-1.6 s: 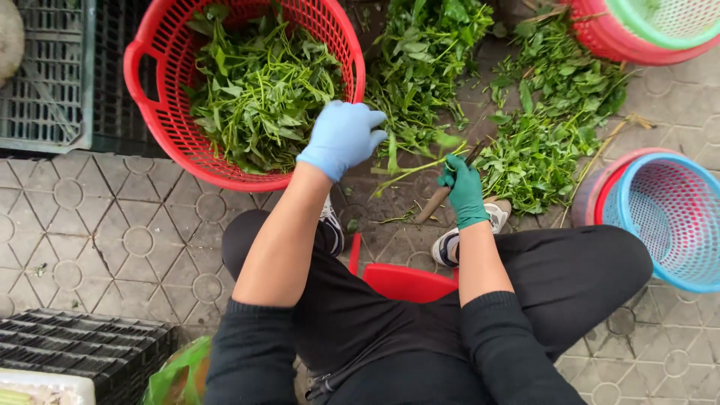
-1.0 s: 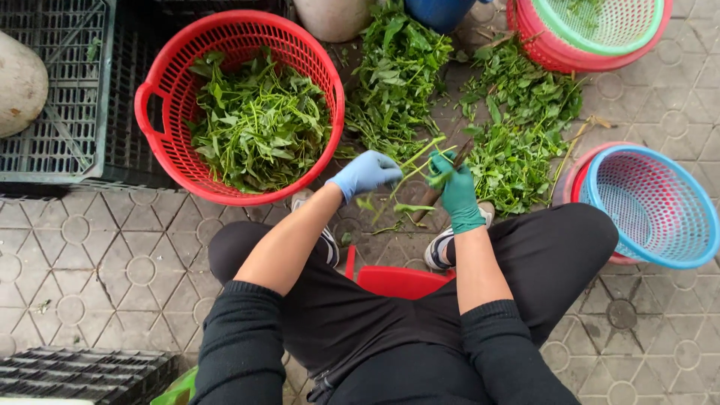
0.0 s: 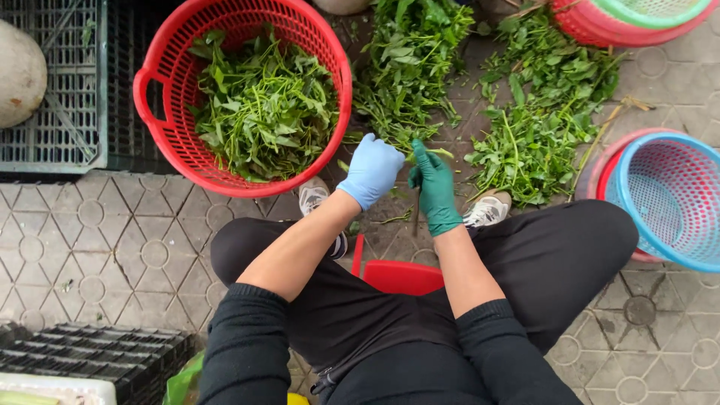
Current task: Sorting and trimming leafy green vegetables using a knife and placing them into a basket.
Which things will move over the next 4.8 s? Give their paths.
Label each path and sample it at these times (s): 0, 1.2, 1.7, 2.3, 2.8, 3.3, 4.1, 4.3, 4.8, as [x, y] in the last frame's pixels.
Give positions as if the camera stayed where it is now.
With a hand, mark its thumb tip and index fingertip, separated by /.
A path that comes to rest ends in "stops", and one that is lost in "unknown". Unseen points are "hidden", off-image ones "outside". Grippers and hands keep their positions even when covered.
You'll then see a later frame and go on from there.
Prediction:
knife with wooden handle: [417, 202] [436, 161] [440, 184] [464, 176] [433, 197] [416, 157] [453, 182] [422, 198] [443, 195]
leafy green stem: hidden [407, 145] [422, 139] hidden hidden hidden hidden hidden hidden
leafy green stem: hidden hidden hidden hidden hidden [390, 150] [414, 130] [412, 142] hidden
left hand: [394, 159]/[395, 166] [385, 138]/[382, 129] [406, 136]/[406, 145] [354, 119]/[350, 124] [374, 175]/[362, 144] [353, 149]/[344, 118] [400, 135]/[394, 139] [403, 144]/[400, 147] [320, 126]/[296, 93]
right hand: [415, 145]/[414, 156] [416, 157]/[421, 154] [460, 135]/[428, 139] [495, 151]/[478, 158] [429, 163]/[432, 162] [412, 158]/[418, 158] [474, 143]/[444, 139] [421, 152]/[415, 145] [468, 164]/[462, 168]

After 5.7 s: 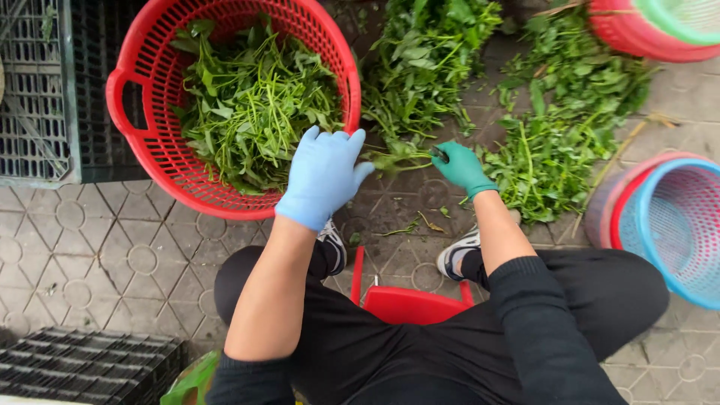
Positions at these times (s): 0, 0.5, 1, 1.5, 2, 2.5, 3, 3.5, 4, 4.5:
knife with wooden handle: [441, 156] [436, 186] [430, 230] [465, 193] [448, 198] [428, 203] [444, 238] [422, 238] [443, 203] [443, 165]
leafy green stem: [399, 159] [425, 214] [432, 238] [392, 209] hidden hidden hidden hidden hidden hidden
leafy green stem: hidden hidden hidden hidden [404, 172] [414, 166] [405, 187] [403, 184] hidden hidden
left hand: [370, 168]/[359, 138] [417, 160]/[412, 157] [410, 175]/[406, 174] [385, 174]/[387, 181] [330, 155]/[304, 134] [405, 166]/[402, 151] [420, 165]/[423, 155] [416, 180]/[410, 173] [289, 116]/[274, 109] [327, 149]/[312, 123]
right hand: [432, 161]/[437, 154] [451, 166]/[460, 146] [428, 176]/[426, 163] [515, 152]/[498, 173] [427, 168]/[435, 178] [413, 175]/[417, 178] [468, 180]/[435, 172] [423, 188]/[415, 166] [478, 165]/[470, 164] [427, 162]/[432, 170]

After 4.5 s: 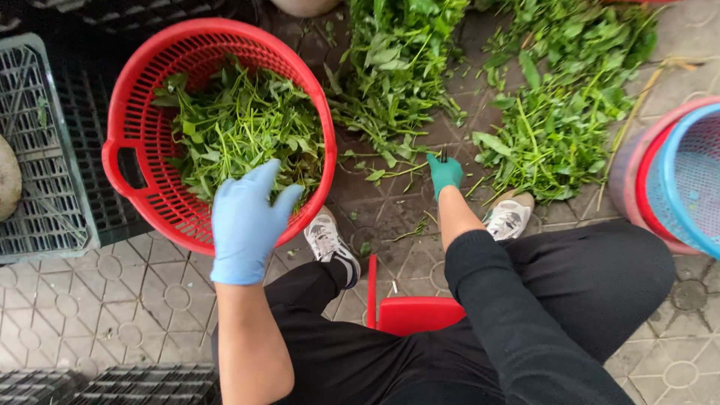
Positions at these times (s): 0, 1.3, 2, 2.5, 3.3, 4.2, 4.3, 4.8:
knife with wooden handle: [443, 159] [417, 238] [467, 192] [418, 215] [378, 132] [455, 190] [463, 185] [442, 235]
leafy green stem: [399, 171] [387, 185] [322, 139] hidden hidden hidden hidden hidden
branching leafy green sprig: hidden hidden hidden hidden [371, 120] [396, 182] [397, 180] [379, 152]
left hand: [297, 186]/[279, 162] [382, 184]/[385, 180] [318, 160]/[312, 173] [334, 182]/[324, 151] [325, 201]/[312, 165] [386, 183]/[387, 169] [386, 182]/[387, 175] [362, 164]/[362, 162]
right hand: [426, 159]/[432, 166] [405, 187]/[395, 186] [516, 144]/[493, 174] [413, 190]/[408, 196] [375, 141]/[381, 138] [426, 174]/[428, 168] [428, 174]/[432, 166] [449, 188]/[442, 170]

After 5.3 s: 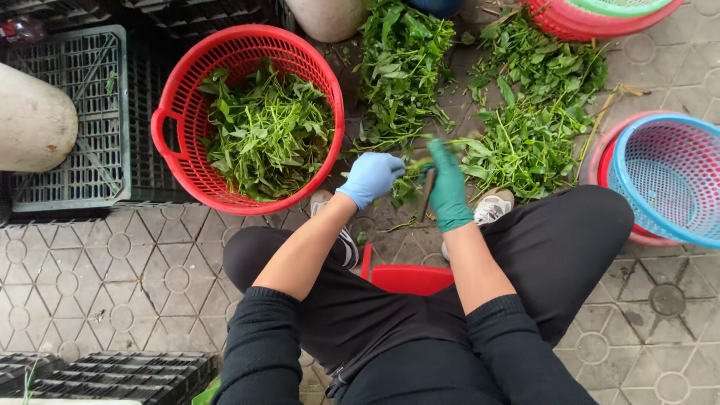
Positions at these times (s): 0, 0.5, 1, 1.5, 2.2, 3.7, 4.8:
knife with wooden handle: [428, 189] [420, 206] [423, 223] [420, 185] [427, 198] [427, 190] [442, 198]
branching leafy green sprig: [411, 169] [389, 144] hidden hidden hidden hidden hidden
leafy green sprig: hidden hidden [382, 183] [385, 173] [390, 148] hidden hidden
leafy green stem: hidden hidden hidden hidden hidden [396, 184] [408, 138]
left hand: [403, 171]/[405, 167] [390, 152]/[389, 145] [317, 128]/[305, 111] [380, 145]/[362, 162] [367, 150]/[374, 155] [370, 173]/[360, 142] [397, 149]/[395, 150]
right hand: [432, 143]/[429, 154] [406, 175]/[404, 178] [407, 224]/[393, 213] [396, 180]/[397, 184] [413, 154]/[410, 142] [419, 192]/[421, 187] [443, 153]/[425, 151]

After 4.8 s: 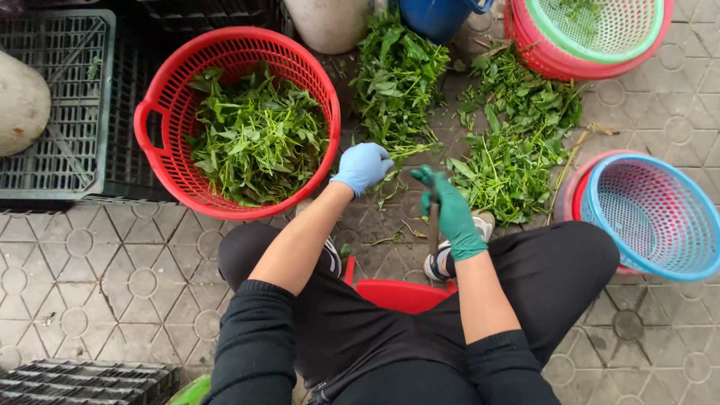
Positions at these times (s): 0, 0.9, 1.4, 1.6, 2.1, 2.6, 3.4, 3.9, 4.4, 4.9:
knife with wooden handle: [434, 214] [417, 218] [420, 161] [406, 168] [421, 170] [445, 205] [444, 201] [412, 174] [427, 182] [420, 221]
leafy green stem: hidden hidden hidden [371, 171] [378, 166] [407, 151] hidden hidden hidden hidden
left hand: [392, 163]/[389, 163] [305, 140]/[281, 126] [323, 165]/[306, 133] [332, 178]/[317, 146] [357, 160]/[351, 150] [385, 150]/[387, 154] [310, 147]/[288, 116] [372, 229]/[361, 199] [347, 164]/[338, 155] [382, 158]/[375, 157]
right hand: [438, 171]/[420, 167] [417, 190]/[415, 183] [417, 163]/[418, 159] [399, 165]/[397, 161] [410, 171]/[413, 170] [466, 159]/[447, 151] [480, 169]/[459, 177] [406, 176]/[410, 170] [412, 175]/[411, 176] [427, 168]/[410, 168]

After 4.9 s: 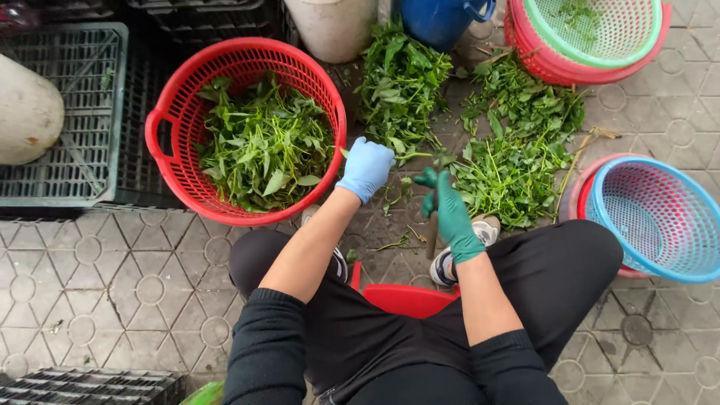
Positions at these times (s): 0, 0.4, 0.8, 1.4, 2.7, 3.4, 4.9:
knife with wooden handle: [434, 222] [421, 207] [423, 248] [444, 211] [429, 227] [423, 209] [432, 212]
leafy green stem: [396, 156] [366, 175] hidden hidden hidden hidden hidden
left hand: [393, 161]/[387, 160] [377, 176]/[376, 180] [302, 151]/[279, 128] [328, 177]/[317, 146] [366, 189]/[354, 162] [353, 192]/[347, 162] [361, 178]/[361, 184]
right hand: [441, 169]/[423, 170] [424, 161]/[420, 167] [428, 218]/[429, 222] [436, 189]/[438, 189] [420, 198]/[428, 193] [416, 205]/[417, 203] [454, 176]/[439, 180]

